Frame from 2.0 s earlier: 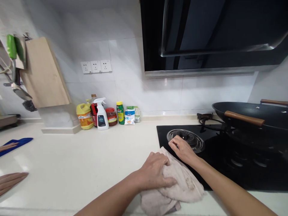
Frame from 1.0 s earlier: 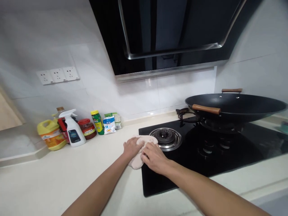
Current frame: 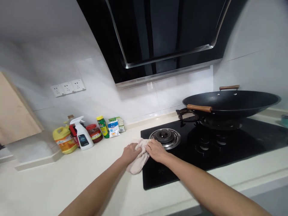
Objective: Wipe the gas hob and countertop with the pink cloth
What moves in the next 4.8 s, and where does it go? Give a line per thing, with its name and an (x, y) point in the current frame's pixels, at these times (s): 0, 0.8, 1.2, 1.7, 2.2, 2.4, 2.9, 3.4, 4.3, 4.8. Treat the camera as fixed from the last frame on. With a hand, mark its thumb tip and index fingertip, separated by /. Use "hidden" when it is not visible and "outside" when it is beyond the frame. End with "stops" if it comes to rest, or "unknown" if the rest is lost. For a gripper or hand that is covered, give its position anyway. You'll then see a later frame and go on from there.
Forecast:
pink cloth: (140, 156) (136, 172) (140, 145) (139, 140) (130, 166) (121, 183) (117, 168) (124, 164) (135, 158) (135, 182)
left hand: (140, 148)/(139, 147) (144, 153)/(143, 149) (142, 135)/(139, 135) (139, 133)/(136, 134) (134, 153)/(132, 151) (127, 165)/(126, 162) (120, 153)/(119, 152) unknown
right hand: (145, 146)/(147, 149) (145, 149)/(146, 151) (143, 155)/(144, 151) (143, 156)/(144, 151) (142, 155)/(144, 151) (142, 157)/(144, 152) (140, 157)/(144, 152) (140, 156)/(144, 151) (141, 150)/(143, 149) (141, 149)/(143, 153)

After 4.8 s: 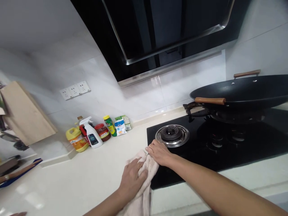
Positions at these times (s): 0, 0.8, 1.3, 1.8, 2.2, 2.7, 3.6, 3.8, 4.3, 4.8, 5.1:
pink cloth: (142, 180) (140, 165) (126, 193) (115, 195) (142, 199) (155, 200) outside outside outside (151, 214) outside
left hand: (144, 171)/(145, 165) (142, 151)/(142, 149) (126, 183)/(128, 176) (112, 191)/(115, 185) (140, 203)/(143, 190) (152, 211)/(155, 198) outside outside outside outside/(148, 213) (104, 213)/(111, 201)
right hand: (147, 148)/(149, 151) (150, 148)/(150, 147) (149, 150)/(149, 150) (148, 150)/(150, 151) (149, 151)/(150, 152) (150, 152)/(151, 154) (149, 158)/(151, 158) (149, 158)/(151, 158) stops

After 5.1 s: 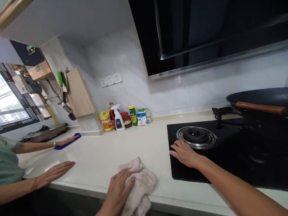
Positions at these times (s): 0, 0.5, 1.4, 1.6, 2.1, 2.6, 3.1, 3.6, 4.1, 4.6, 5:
pink cloth: (137, 186) (143, 168) (137, 170) (140, 159) (156, 146) (162, 156) (161, 155) (164, 160) (171, 152) (170, 151) (176, 144)
left hand: (132, 178)/(136, 172) (145, 152)/(146, 150) (139, 155)/(141, 151) (141, 146)/(141, 143) (156, 137)/(155, 134) (165, 145)/(164, 140) (162, 154)/(159, 144) (164, 151)/(163, 145) (164, 145)/(161, 143) (157, 139)/(159, 139) (160, 141)/(161, 140)
right hand: (171, 151)/(172, 151) (170, 150)/(171, 150) (170, 150)/(172, 150) (170, 149)/(172, 149) (169, 147)/(172, 147) (172, 140)/(170, 139) (166, 150)/(164, 143) (165, 159)/(163, 139) (173, 142)/(172, 142) (164, 153)/(161, 144) (170, 142)/(171, 136)

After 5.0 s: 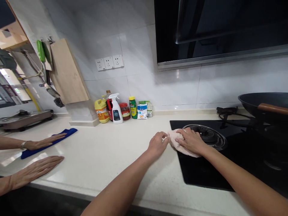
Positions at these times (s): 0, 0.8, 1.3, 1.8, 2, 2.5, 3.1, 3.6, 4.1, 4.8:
pink cloth: (184, 143) (188, 149) (218, 157) (180, 173) (186, 177) (246, 174) (177, 186) (181, 187) (166, 139) (162, 178)
left hand: (167, 138)/(168, 138) (171, 140)/(172, 144) (172, 168)/(172, 161) (160, 179)/(162, 167) (159, 179)/(161, 167) (159, 178)/(161, 167) (159, 177)/(158, 166) (160, 178)/(157, 164) (160, 183)/(156, 165) (153, 172)/(149, 153)
right hand: (177, 140)/(177, 133) (179, 146)/(179, 139) (206, 151)/(205, 142) (171, 173)/(169, 158) (179, 175)/(176, 160) (225, 161)/(228, 151) (168, 183)/(166, 168) (183, 180)/(177, 169) (161, 136)/(162, 130) (150, 182)/(150, 164)

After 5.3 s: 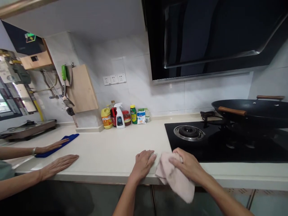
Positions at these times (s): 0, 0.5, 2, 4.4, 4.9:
pink cloth: (175, 175) (178, 151) (219, 154) (188, 179) (204, 179)
right hand: (170, 159)/(172, 158) (170, 149)/(173, 151) (218, 147)/(213, 146) (187, 196)/(183, 187) unknown

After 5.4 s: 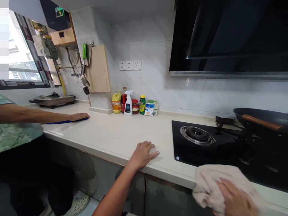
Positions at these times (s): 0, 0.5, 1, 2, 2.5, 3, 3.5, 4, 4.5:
pink cloth: (223, 189) (163, 170) (156, 162) (184, 169) (145, 159) (104, 147) (153, 162) (158, 166) (124, 151)
left hand: (158, 153)/(156, 148) (156, 150)/(155, 146) (142, 140)/(145, 137) (209, 203)/(208, 169) (146, 176)/(154, 153) (103, 159)/(108, 142) (156, 182)/(159, 161) (157, 174)/(163, 164) (126, 160)/(128, 145)
right hand: (216, 204)/(215, 181) (156, 184)/(151, 166) (159, 157)/(164, 143) (207, 163)/(204, 155) (205, 162)/(204, 155) stops

